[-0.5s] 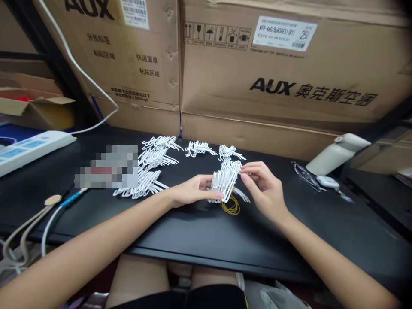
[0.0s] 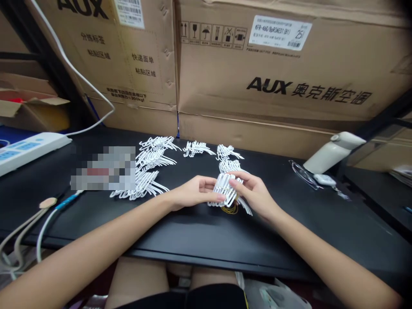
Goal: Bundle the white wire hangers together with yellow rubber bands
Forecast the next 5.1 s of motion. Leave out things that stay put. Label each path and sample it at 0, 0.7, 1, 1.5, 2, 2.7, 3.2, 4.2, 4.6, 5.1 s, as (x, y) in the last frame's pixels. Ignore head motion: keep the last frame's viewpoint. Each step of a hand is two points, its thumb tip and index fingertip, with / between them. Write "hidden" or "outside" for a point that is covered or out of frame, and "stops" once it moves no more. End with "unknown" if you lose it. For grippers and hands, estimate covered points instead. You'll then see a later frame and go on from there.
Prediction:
banded bundle of white wire hangers: (226, 190) (230, 194) (230, 195) (230, 203) (232, 203) (237, 185) (225, 191) (225, 197) (219, 192) (219, 193)
left hand: (227, 200)/(231, 191) (223, 191)/(223, 187) (222, 195)/(223, 191) (223, 200)/(225, 199) (225, 205)/(224, 206) (224, 184)/(220, 187) (224, 213)/(232, 175) (225, 212)/(230, 186) (227, 207)/(228, 183) (227, 208)/(228, 183)
right hand: (229, 181)/(225, 178) (230, 178)/(226, 182) (229, 181)/(226, 184) (225, 187)/(226, 190) (225, 188)/(227, 191) (234, 183)/(239, 176) (230, 200)/(229, 187) (233, 191)/(232, 197) (231, 203)/(227, 201) (232, 193)/(231, 197)

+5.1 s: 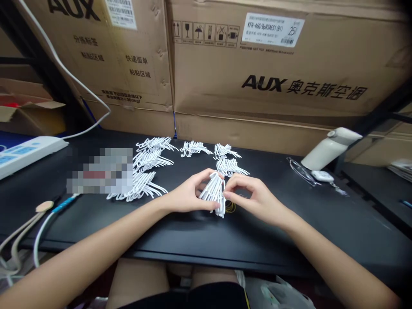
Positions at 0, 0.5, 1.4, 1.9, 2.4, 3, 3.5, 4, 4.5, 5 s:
banded bundle of white wire hangers: (214, 192) (218, 179) (210, 181) (211, 174) (212, 184) (211, 187) (208, 183) (203, 183) (208, 178) (255, 147)
left hand: (222, 207)/(223, 182) (214, 196)/(222, 172) (216, 178)/(216, 167) (214, 178)/(209, 164) (219, 184)/(216, 157) (217, 182)/(219, 167) (212, 173)/(212, 162) (208, 169)/(210, 162) (204, 161)/(210, 157) (193, 153)/(203, 153)
right hand: (227, 192)/(226, 196) (232, 186)/(229, 177) (224, 183)/(223, 178) (225, 183)/(237, 187) (214, 200)/(217, 191) (213, 207)/(227, 211) (230, 189)/(232, 184) (229, 182)/(222, 175) (232, 174)/(228, 172) (276, 150)/(273, 150)

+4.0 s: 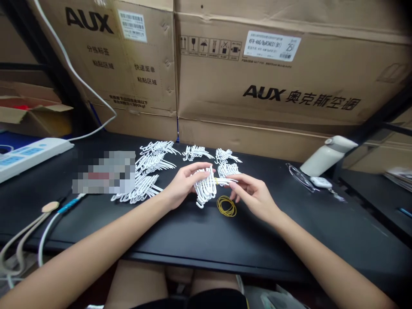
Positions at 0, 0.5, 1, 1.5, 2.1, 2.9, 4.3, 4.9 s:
banded bundle of white wire hangers: (206, 186) (211, 182) (255, 153) (255, 155) stops
loose pile of white wire hangers: (229, 170) (229, 170) (229, 170) (229, 170) (229, 170) (197, 171) (209, 161) (209, 161)
small bunch of white wire hangers: hidden hidden hidden hidden hidden hidden (223, 163) (189, 149)
left hand: (212, 173)/(213, 167) (207, 165)/(213, 162) (198, 157)/(206, 157) (200, 160)/(207, 161) (212, 175)/(211, 176) (201, 172)/(202, 164) (215, 175)/(218, 158) (195, 145)/(198, 151)
right hand: (231, 186)/(224, 179) (235, 179)/(230, 177) (276, 156)/(274, 156) unknown

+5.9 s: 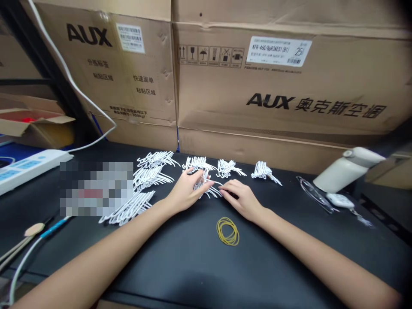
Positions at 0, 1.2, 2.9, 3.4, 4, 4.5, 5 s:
small bunch of white wire hangers: (200, 179) (201, 180) (221, 214) (224, 221) (222, 219) (225, 222) (224, 223)
left hand: (212, 182)/(209, 183) (210, 181)/(208, 183) (216, 219)/(233, 218) (219, 218)/(236, 217) (222, 195)/(238, 224) (225, 196)/(235, 250) (230, 198)/(229, 260)
right hand: (223, 193)/(217, 192) (254, 191)/(255, 197) unknown

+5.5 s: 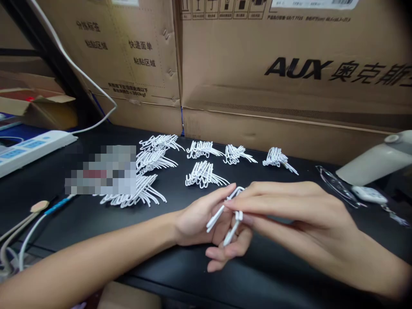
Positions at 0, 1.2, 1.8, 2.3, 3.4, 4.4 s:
small bunch of white wire hangers: (229, 216) (227, 217) (224, 218) (223, 217) (221, 225) (230, 224)
left hand: (235, 180)/(229, 250) (231, 178)/(234, 252) (226, 177)/(240, 249) (234, 181)/(228, 256) (239, 192)/(226, 244) (247, 200)/(246, 232)
right hand: (249, 221)/(225, 227) (249, 214)/(226, 208) (244, 219)/(221, 211) (244, 225)/(222, 224) (241, 240)/(221, 243) (239, 262)/(228, 270)

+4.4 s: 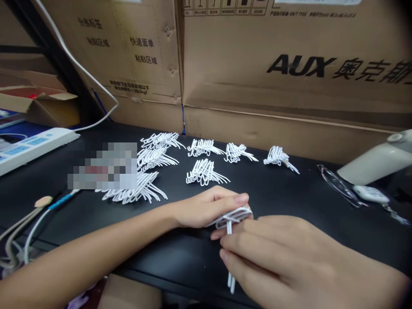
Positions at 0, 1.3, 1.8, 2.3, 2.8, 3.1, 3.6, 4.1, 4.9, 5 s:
small bunch of white wire hangers: (231, 220) (231, 210) (231, 201) (195, 163) (194, 165) (207, 174) (224, 191) (223, 196) stops
white wire hanger: hidden hidden hidden hidden (220, 176) (241, 182) (246, 201) hidden hidden hidden
left hand: (248, 196)/(246, 229) (241, 223)/(236, 222) (236, 185)/(234, 211) (192, 152)/(202, 163) (190, 153)/(200, 164) (204, 157)/(213, 174) (223, 166)/(231, 193) (224, 168)/(248, 207) (223, 168)/(239, 203) (221, 166)/(239, 201)
right hand: (240, 255)/(229, 264) (243, 244)/(235, 263) (246, 237)/(233, 252) (232, 181)/(223, 177) (237, 182)/(238, 188) (257, 177)/(254, 180) (288, 206)/(271, 208) (256, 205)/(244, 223) (247, 216)/(240, 224) (246, 216)/(239, 222)

